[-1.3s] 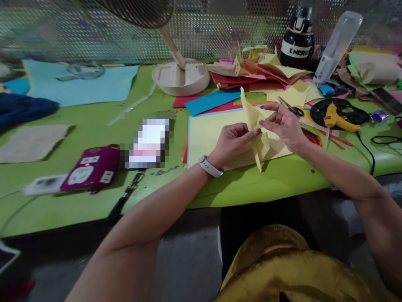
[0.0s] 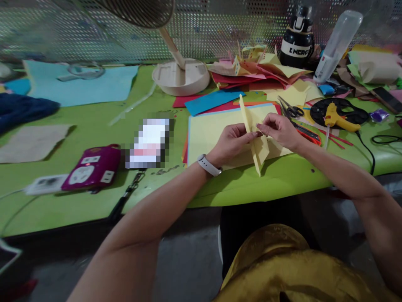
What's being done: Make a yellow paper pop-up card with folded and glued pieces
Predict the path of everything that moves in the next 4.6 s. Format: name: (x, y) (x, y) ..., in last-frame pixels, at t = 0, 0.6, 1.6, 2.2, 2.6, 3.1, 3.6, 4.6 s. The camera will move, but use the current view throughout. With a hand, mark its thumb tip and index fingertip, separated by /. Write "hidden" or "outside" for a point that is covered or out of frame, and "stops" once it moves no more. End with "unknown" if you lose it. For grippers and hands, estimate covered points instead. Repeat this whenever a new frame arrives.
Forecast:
folded yellow paper piece: (254, 134) (257, 131) (255, 125) (251, 123) (252, 121) (250, 120) (251, 121) (249, 125)
left hand: (262, 133)/(260, 133) (259, 132)/(253, 136) (259, 131)/(253, 134) (256, 127)/(249, 132) (256, 128)/(248, 130) (255, 126)/(246, 129) (254, 126)/(246, 129) (258, 126)/(251, 133)
right hand: (250, 127)/(264, 129) (253, 121)/(267, 124) (252, 133)/(266, 132) (253, 131)/(259, 125) (253, 129)/(257, 125) (256, 130)/(254, 131) (258, 132)/(256, 133) (258, 132)/(254, 134)

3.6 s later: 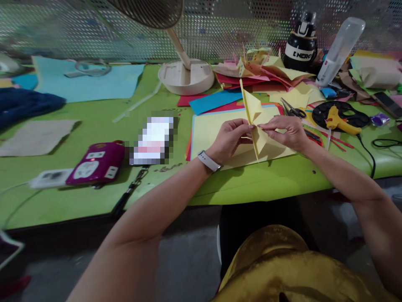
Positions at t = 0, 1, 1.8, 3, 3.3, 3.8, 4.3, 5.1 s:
left hand: (258, 127)/(249, 130) (262, 127)/(254, 134) (263, 128)/(258, 133) (261, 134)/(257, 135) (260, 134)/(256, 136) (260, 132)/(253, 135) (263, 134)/(256, 134) (263, 134)/(253, 121)
right hand: (261, 132)/(259, 133) (261, 132)/(257, 134) (256, 130)/(265, 136) (259, 132)/(264, 140) (260, 134)/(264, 140) (258, 132)/(264, 137) (258, 128)/(261, 128) (256, 129)/(258, 127)

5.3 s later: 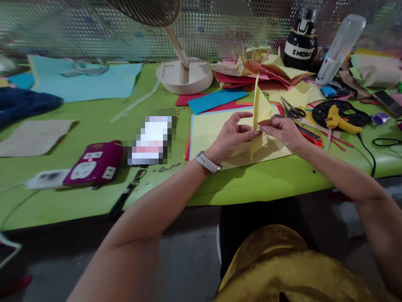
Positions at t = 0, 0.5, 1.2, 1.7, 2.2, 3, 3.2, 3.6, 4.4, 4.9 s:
left hand: (261, 133)/(252, 118) (262, 134)/(252, 117) (262, 135)/(254, 118) (261, 131)/(256, 118) (265, 137)/(260, 122) (259, 121)/(258, 128) (260, 123)/(259, 129) (260, 124)/(255, 130) (265, 127)/(253, 133) (261, 120)/(255, 127)
right hand: (256, 129)/(256, 127) (256, 127)/(257, 127) (260, 121)/(263, 122) (259, 120)/(267, 126) (258, 125)/(265, 128) (258, 121)/(266, 128) (259, 122)/(265, 127) (258, 123)/(264, 127) (257, 117)/(267, 125) (253, 129)/(266, 136)

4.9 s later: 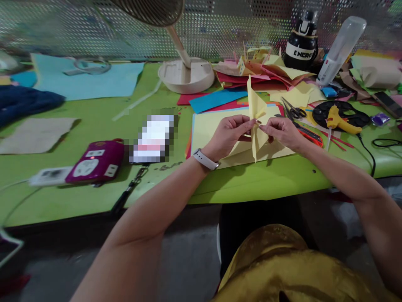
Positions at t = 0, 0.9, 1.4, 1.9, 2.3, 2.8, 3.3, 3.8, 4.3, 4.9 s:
folded yellow paper piece: (256, 122) (255, 123) (255, 121) (254, 121) (247, 115) (248, 114) (251, 114) (252, 113) stops
left hand: (262, 119)/(256, 126) (264, 117)/(255, 129) (264, 119)/(252, 130) (262, 117)/(248, 129) (257, 111)/(244, 124) (258, 111)/(245, 124) (258, 112)/(250, 123) (260, 114)/(250, 127) (260, 116)/(256, 126) (261, 127)/(258, 126)
right hand: (254, 128)/(267, 135) (253, 131)/(266, 139) (253, 132)/(267, 138) (256, 128)/(266, 135) (260, 143)/(243, 137) (256, 146)/(248, 142) (255, 137)/(256, 139) (255, 134)/(259, 138) (254, 132)/(263, 139) (255, 131)/(264, 140)

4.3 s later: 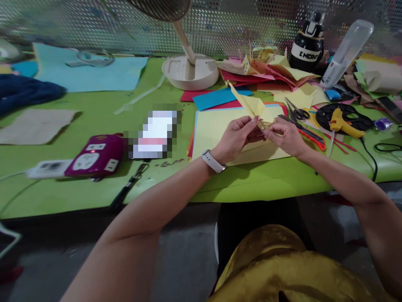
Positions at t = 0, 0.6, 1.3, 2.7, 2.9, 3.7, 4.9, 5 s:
left hand: (265, 116)/(259, 126) (265, 128)/(262, 126) (267, 127)/(262, 127) (258, 118)/(256, 114) (261, 120)/(260, 114) (259, 120)/(258, 114) (263, 121)/(258, 119) (259, 118)/(255, 117)
right hand: (257, 132)/(266, 139) (258, 131)/(267, 140) (260, 131)/(266, 140) (263, 120)/(272, 122) (258, 124)/(263, 129) (266, 117)/(264, 131) (267, 116)/(266, 137) (270, 113)/(268, 136)

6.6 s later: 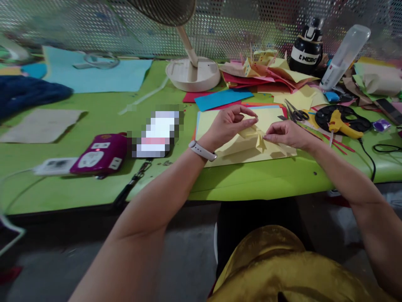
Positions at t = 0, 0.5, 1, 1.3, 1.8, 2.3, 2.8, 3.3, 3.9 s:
folded yellow paper piece: (259, 138) (261, 123) (256, 122) (257, 119) (248, 116) (255, 117) (253, 113) (253, 113) (253, 117)
left hand: (259, 122)/(254, 118) (264, 118)/(264, 126) (263, 120)/(260, 125) (263, 116)/(262, 123) (252, 108)/(251, 114) (260, 118)/(261, 122) (260, 115)/(259, 119) (264, 120)/(261, 121) (266, 123)/(259, 123)
right hand: (260, 143)/(266, 142) (258, 129)/(268, 130) (256, 136)/(263, 137) (255, 133)/(264, 136) (259, 146)/(263, 146) (260, 137)/(257, 137) (257, 132)/(261, 133) (262, 122)/(267, 128) (263, 126)/(268, 131)

